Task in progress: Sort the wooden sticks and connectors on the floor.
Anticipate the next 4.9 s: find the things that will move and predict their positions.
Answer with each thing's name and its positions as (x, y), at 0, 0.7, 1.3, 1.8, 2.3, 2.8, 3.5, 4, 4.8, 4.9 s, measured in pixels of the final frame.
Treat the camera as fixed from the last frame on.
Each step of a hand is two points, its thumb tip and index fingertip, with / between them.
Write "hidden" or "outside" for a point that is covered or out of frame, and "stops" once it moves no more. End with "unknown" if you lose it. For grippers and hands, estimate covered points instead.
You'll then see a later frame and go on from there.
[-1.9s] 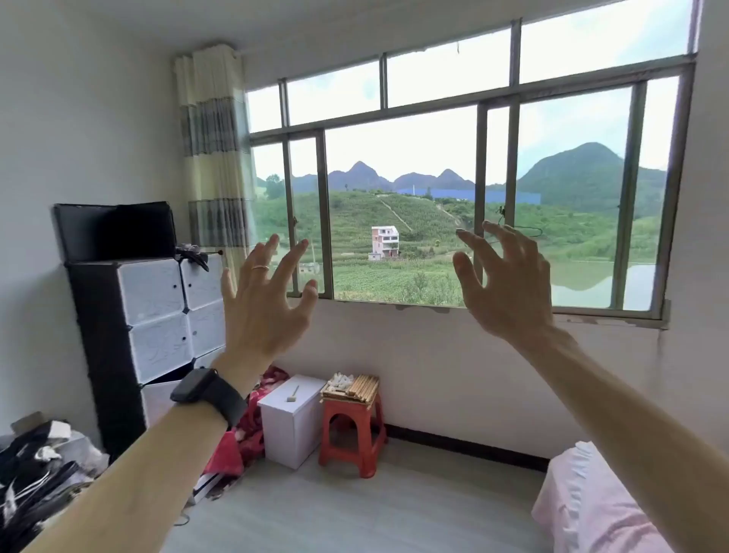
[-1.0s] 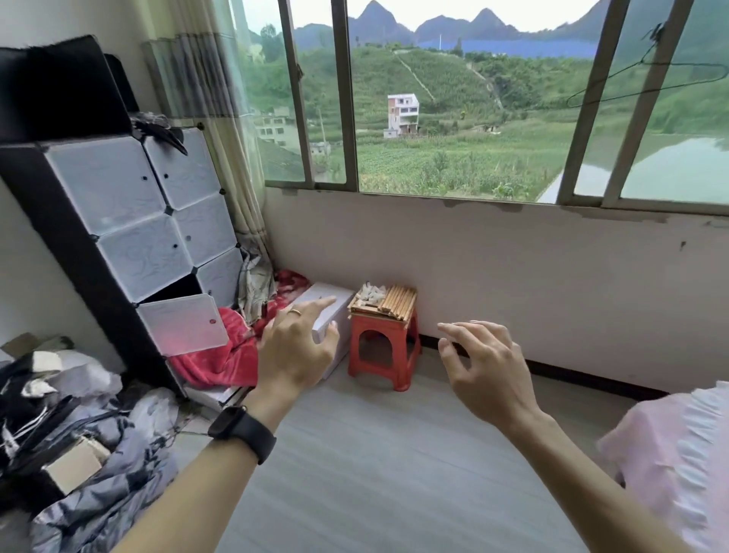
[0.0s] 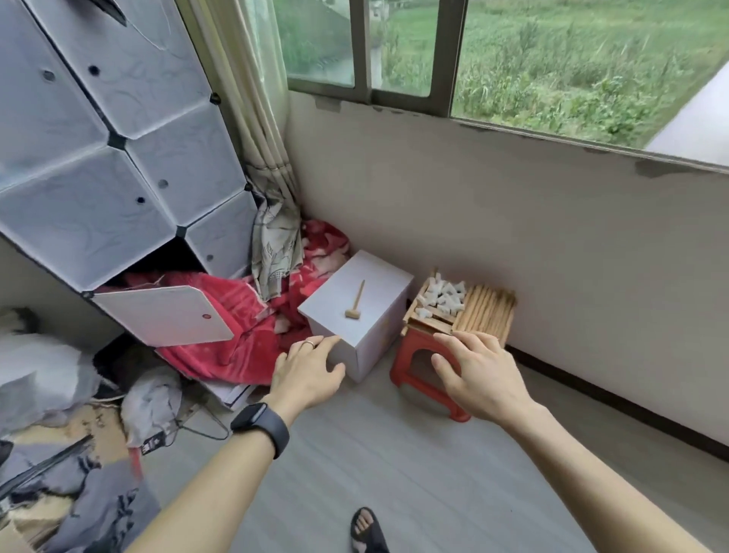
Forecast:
small wooden mallet: (357, 302) (357, 302) (357, 302) (373, 282) (453, 296) (477, 313) (475, 324) (486, 308) outside outside
stack of slatted wooden panels: (460, 311) (460, 311) (460, 311) (460, 311) (460, 311) (460, 311) (461, 314) (471, 295) outside outside
left hand: (340, 360)/(338, 332) (340, 292)/(336, 287) (360, 317)/(356, 307) (358, 291)/(362, 290) (418, 277)/(420, 265) (425, 282)/(422, 286) (426, 284)/(424, 293) (439, 257)/(440, 265) (670, 466)/(623, 469) outside
right hand: (435, 355)/(436, 331) (391, 279)/(393, 275) (379, 316)/(375, 303) (378, 275)/(380, 280) (472, 285)/(470, 286) (502, 298)/(509, 305) (511, 324)/(502, 330) (528, 315)/(517, 322) outside outside

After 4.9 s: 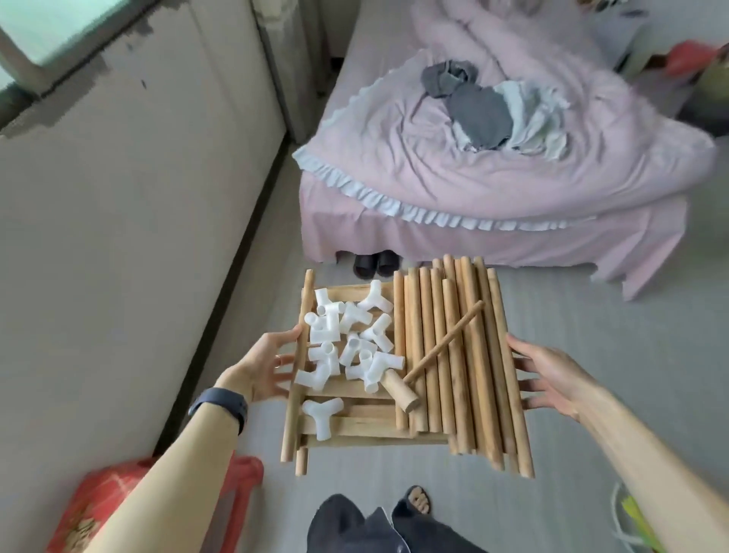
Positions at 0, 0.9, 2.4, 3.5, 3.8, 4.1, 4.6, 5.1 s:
small wooden mallet: (434, 353) (626, 159) (510, 387) (474, 410) (480, 414) (479, 414) (475, 409) (475, 409)
stack of slatted wooden panels: (403, 367) (596, 172) (504, 402) (473, 425) (479, 428) (477, 429) stops
left hand: (306, 330)/(310, 350) (519, 150)/(519, 170) (465, 432)/(475, 430) (445, 454)/(448, 452) (467, 467)/(458, 461) (473, 475)/(457, 467) (467, 470)/(448, 464) (489, 429)/(476, 419)
right hand: (501, 338)/(491, 360) (681, 140)/(665, 170) (509, 357)/(512, 368) (468, 379)/(470, 387) (479, 391)/(478, 387) (495, 399)/(484, 390) (493, 395)/(482, 379) (480, 402)/(462, 399)

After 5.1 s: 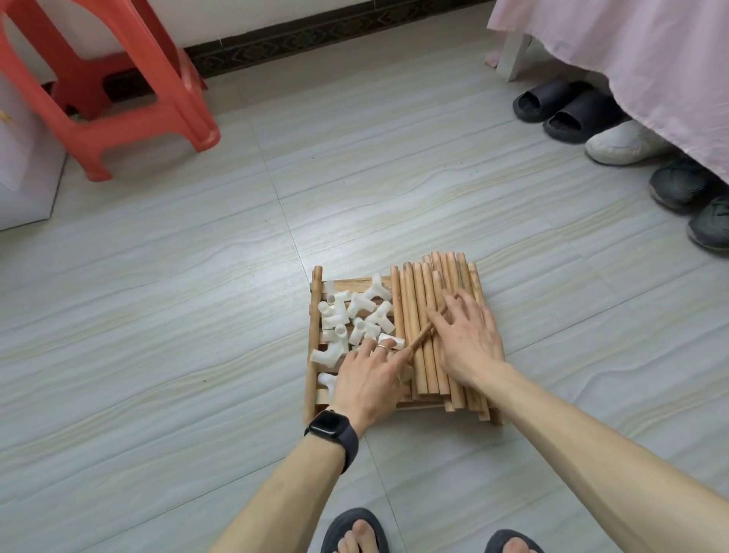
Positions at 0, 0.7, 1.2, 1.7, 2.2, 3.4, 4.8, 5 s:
small wooden mallet: (426, 332) (422, 374) (580, 428) (611, 466) (618, 465) hidden (599, 518) hidden
handful of white plastic connectors: hidden hidden hidden hidden hidden (334, 323) (289, 338) (214, 389)
bunch of five wooden sticks: hidden hidden hidden hidden hidden (431, 331) (395, 334) (314, 363)
left hand: (405, 378)/(409, 341) (401, 371)/(400, 358) (435, 418)/(439, 365) (423, 418)/(437, 368) (426, 418)/(438, 375) (348, 368)/(326, 322) (303, 362)/(304, 327) (230, 406)/(229, 375)
right hand: (448, 340)/(428, 300) (460, 381)/(455, 372) (584, 465)/(584, 473) (612, 500)/(622, 506) (584, 478)/(609, 461) (423, 352)/(464, 314) (377, 365)/(401, 318) (308, 395)/(322, 353)

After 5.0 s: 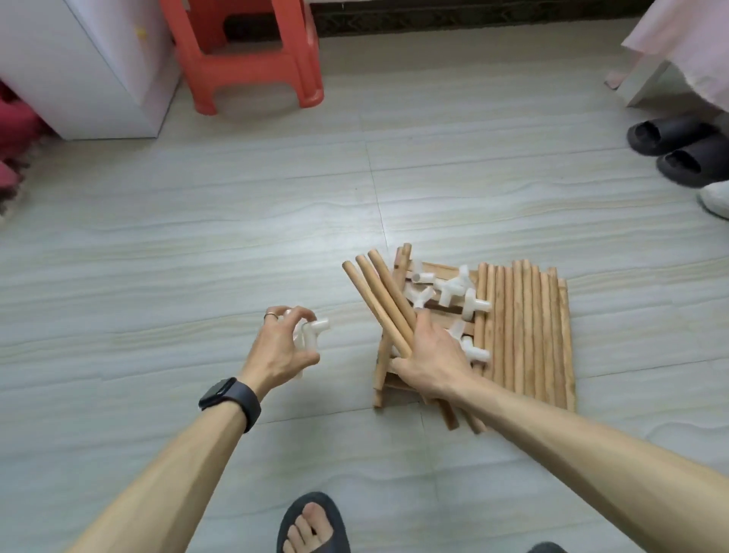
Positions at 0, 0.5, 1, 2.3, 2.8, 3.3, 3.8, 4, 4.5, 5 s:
handful of white plastic connectors: (308, 332) (187, 410) (189, 403) (292, 369) (281, 381) stops
bunch of five wooden sticks: (404, 333) (257, 376) (226, 395) (217, 386) (223, 397) (229, 395) (223, 382) stops
left hand: (312, 352)/(317, 323) (191, 417)/(195, 401) (197, 420)/(190, 394) (302, 378)/(279, 353) (224, 396)/(214, 397) (206, 394)/(175, 381) (243, 383)/(212, 365) (240, 380)/(209, 362) (420, 332)/(418, 287) (509, 345)/(478, 319)
right hand: (395, 360)/(411, 326) (257, 403)/(273, 370) (244, 439)/(242, 406) (319, 424)/(316, 382) (317, 431)/(315, 392) (305, 421)/(318, 375) (304, 420)/(314, 370) (309, 428)/(314, 383) (482, 377)/(488, 355) (526, 359)/(552, 348)

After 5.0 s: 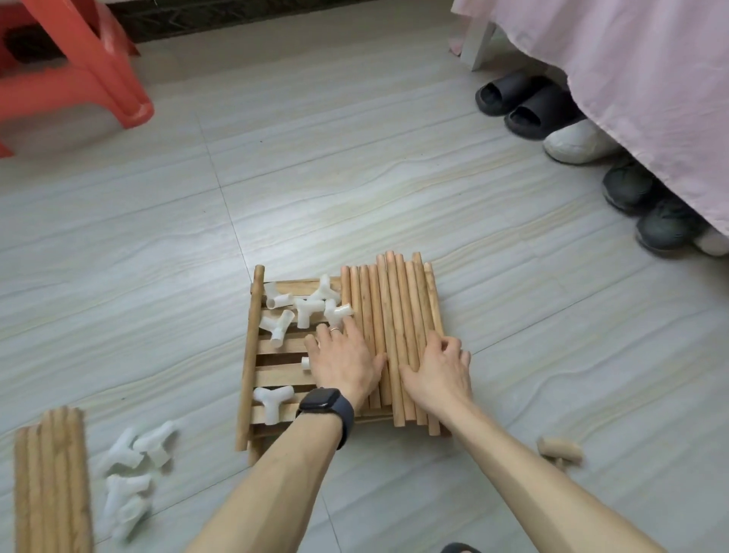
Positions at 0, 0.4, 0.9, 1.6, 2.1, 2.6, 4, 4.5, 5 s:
handful of white plastic connectors: (137, 473) (137, 473) (137, 473) (137, 473) (137, 473) (137, 473) (154, 440) (174, 446) (174, 446)
bunch of five wooden sticks: (52, 488) (52, 488) (52, 488) (52, 488) (52, 488) (52, 488) outside outside outside
bunch of three wooden sticks: (360, 331) (359, 336) (359, 334) (373, 325) (364, 318) (29, 451) (42, 508) (55, 503) (55, 503)
bunch of four wooden sticks: (406, 340) (403, 342) (396, 343) (411, 348) (435, 347) (236, 427) (55, 506) (96, 498) (108, 490)
left hand: (382, 351)/(347, 331) (369, 334)/(347, 340) (359, 339)/(349, 343) (385, 336)/(367, 334) (385, 326)/(365, 325) (60, 458)/(36, 462) (40, 515)/(31, 510) outside outside
right hand: (403, 361)/(430, 338) (389, 348)/(440, 331) (384, 351)/(408, 350) (409, 362)/(418, 363) (428, 347)/(438, 356) (209, 431)/(236, 428) (122, 507)/(116, 465) (72, 551)/(110, 490) (142, 515)/(120, 472)

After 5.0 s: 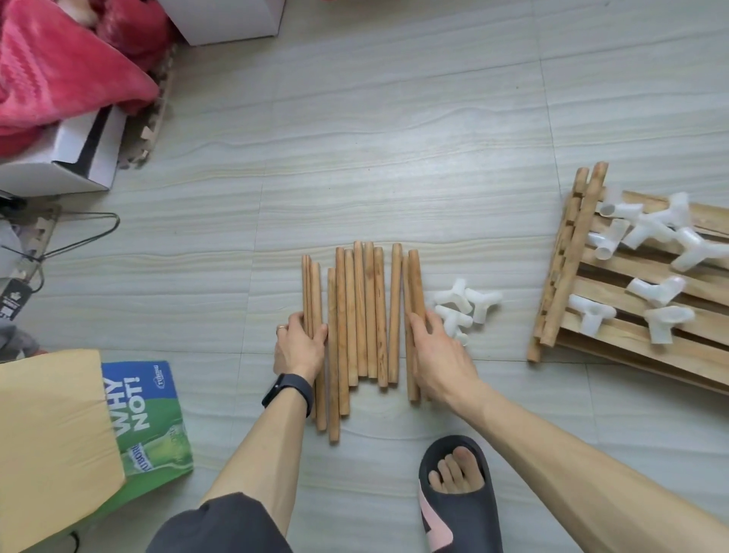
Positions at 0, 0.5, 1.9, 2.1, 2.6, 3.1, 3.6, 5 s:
bunch of five wooden sticks: (325, 345) (326, 337) (332, 307) (332, 307) (332, 307) (332, 307) (332, 307) (311, 334)
wooden stick: hidden hidden outside outside outside (400, 311) (385, 324) hidden
pair of wooden sticks: hidden hidden outside outside outside (606, 271) (427, 324) (378, 320)
left hand: (322, 321)/(301, 314) (332, 315)/(304, 310) outside outside outside (407, 342)/(392, 341) (393, 304)/(409, 326) (406, 322)/(369, 283)
right hand: (431, 355)/(415, 313) (409, 369)/(402, 316) outside outside outside (620, 372)/(624, 370) (447, 404)/(452, 401) (473, 350)/(465, 307)

